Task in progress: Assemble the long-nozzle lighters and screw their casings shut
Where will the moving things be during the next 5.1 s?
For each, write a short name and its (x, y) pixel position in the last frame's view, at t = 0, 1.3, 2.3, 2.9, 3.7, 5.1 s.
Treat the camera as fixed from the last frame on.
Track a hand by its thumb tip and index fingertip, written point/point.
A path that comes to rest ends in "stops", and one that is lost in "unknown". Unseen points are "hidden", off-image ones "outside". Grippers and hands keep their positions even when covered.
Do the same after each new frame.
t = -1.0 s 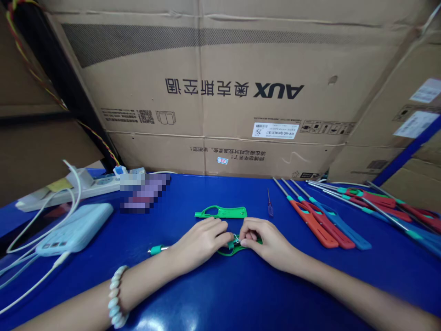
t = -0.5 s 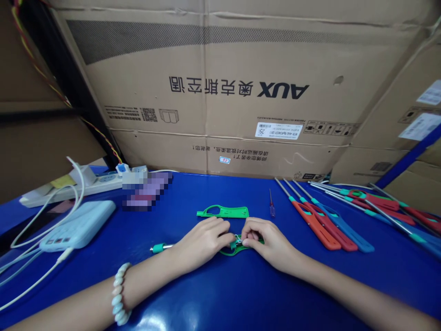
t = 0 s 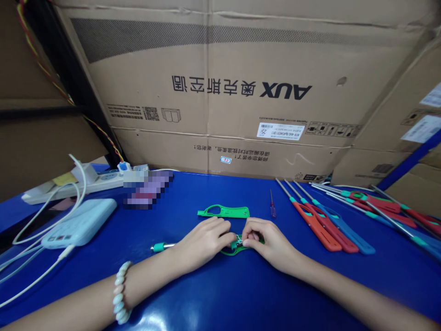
green long-nozzle lighter body: (234, 246) (235, 245) (231, 233) (233, 235) stops
green casing cover: (226, 212) (226, 212) (226, 212) (228, 211) (230, 215) (239, 231)
left hand: (234, 241)/(231, 242) (232, 244)/(231, 243) (223, 239)/(228, 231) (210, 208)/(217, 203) (211, 219)/(219, 207) (219, 230)/(222, 231)
right hand: (245, 241)/(246, 245) (254, 252)/(245, 249) (251, 238)/(246, 242) (252, 218)/(243, 211) (253, 218)/(245, 214) (247, 239)/(247, 230)

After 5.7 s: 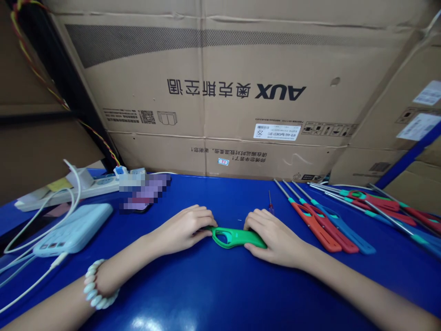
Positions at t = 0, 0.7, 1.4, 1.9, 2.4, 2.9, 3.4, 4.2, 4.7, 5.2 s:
green long-nozzle lighter body: (232, 241) (232, 240) (230, 238) (229, 227) (229, 238) (232, 228) (241, 217) (231, 236) (229, 243) (228, 234)
green casing cover: (236, 236) (236, 237) (235, 236) (234, 225) (236, 238) (239, 228) (248, 218) (238, 236) (235, 242) (235, 234)
left hand: (215, 233)/(218, 232) (214, 234)/(216, 234) (215, 232)/(219, 235) (212, 224)/(216, 223) (223, 236)/(227, 232) (220, 232)/(224, 216) (199, 206)/(193, 211) (220, 235)/(210, 242) (219, 241)/(215, 248) (218, 234)/(212, 237)
right hand: (248, 243)/(249, 238) (246, 242)/(248, 237) (244, 246)/(244, 236) (247, 232)/(249, 235) (244, 250)/(241, 239) (249, 239)/(248, 235) (255, 227)/(253, 221) (243, 243)/(247, 237) (240, 250)/(246, 248) (242, 243)/(245, 239)

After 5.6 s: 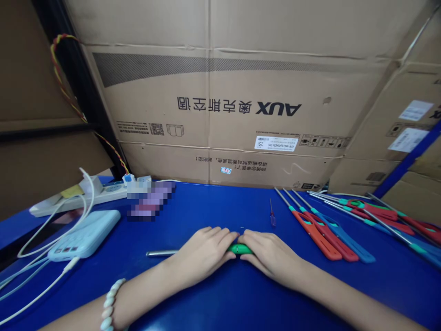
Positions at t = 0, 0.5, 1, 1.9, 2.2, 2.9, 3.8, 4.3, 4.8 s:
tiny screw: (242, 228) (242, 228) (245, 233) (245, 238) (245, 239) (247, 241) hidden hidden hidden
left hand: (235, 253)/(237, 238) (223, 254)/(234, 243) (233, 256)/(239, 246) (231, 252)/(237, 244) (232, 252)/(237, 242) (233, 251)/(238, 242) (230, 247)/(236, 238) (230, 252)/(238, 242) (231, 253)/(239, 243)
right hand: (242, 254)/(241, 249) (252, 232)/(242, 228) (247, 234)/(248, 239) (251, 241)/(247, 242) (249, 242)/(247, 243) (247, 244)/(249, 248) (279, 219)/(270, 221) (278, 209)/(273, 206) (271, 218)/(265, 215)

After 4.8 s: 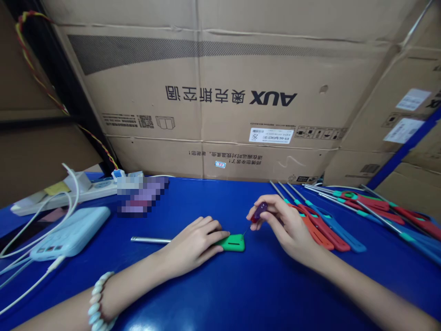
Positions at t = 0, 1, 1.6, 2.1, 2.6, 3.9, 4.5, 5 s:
green long-nozzle lighter body: (220, 243) (225, 252) stops
green casing cover: (229, 242) (234, 252) stops
small red-handled screwdriver: (258, 214) (255, 220) (255, 227) (256, 228) (254, 228) (254, 229) (254, 227) (258, 229)
left hand: (223, 247)/(231, 237) (229, 263)/(239, 247) stops
right hand: (262, 211)/(257, 208) (254, 219)/(256, 213) (252, 229)/(246, 222) (253, 227)/(246, 215) (257, 229)/(237, 218) (254, 232)/(242, 217) (254, 228)/(241, 219) (251, 231)/(252, 225)

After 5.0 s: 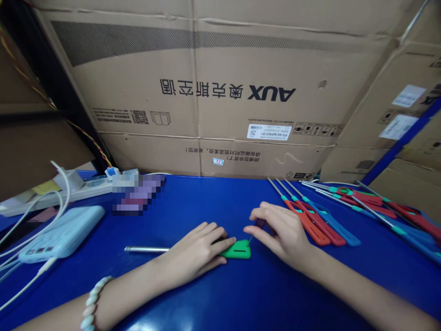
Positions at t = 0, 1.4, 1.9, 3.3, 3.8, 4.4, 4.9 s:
green long-nozzle lighter body: (223, 249) (224, 250) (224, 250) (226, 246) (228, 234) (265, 239) (290, 222)
green casing cover: (233, 248) (233, 249) (233, 249) (234, 246) (238, 236) (276, 252) (297, 230)
small red-handled screwdriver: (256, 226) (257, 227) (254, 224) (261, 214) (267, 208) (289, 223) (311, 209)
left hand: (226, 259)/(237, 242) (226, 259)/(237, 243) (226, 259)/(237, 243) (222, 252)/(238, 239) (212, 234)/(229, 230) (210, 232)/(224, 218) (210, 232)/(223, 220)
right hand: (250, 229)/(251, 222) (247, 233)/(252, 231) (256, 226)/(237, 214) (258, 207)/(259, 205) (264, 210)/(254, 212) (252, 223)/(255, 225) (278, 204)/(280, 207)

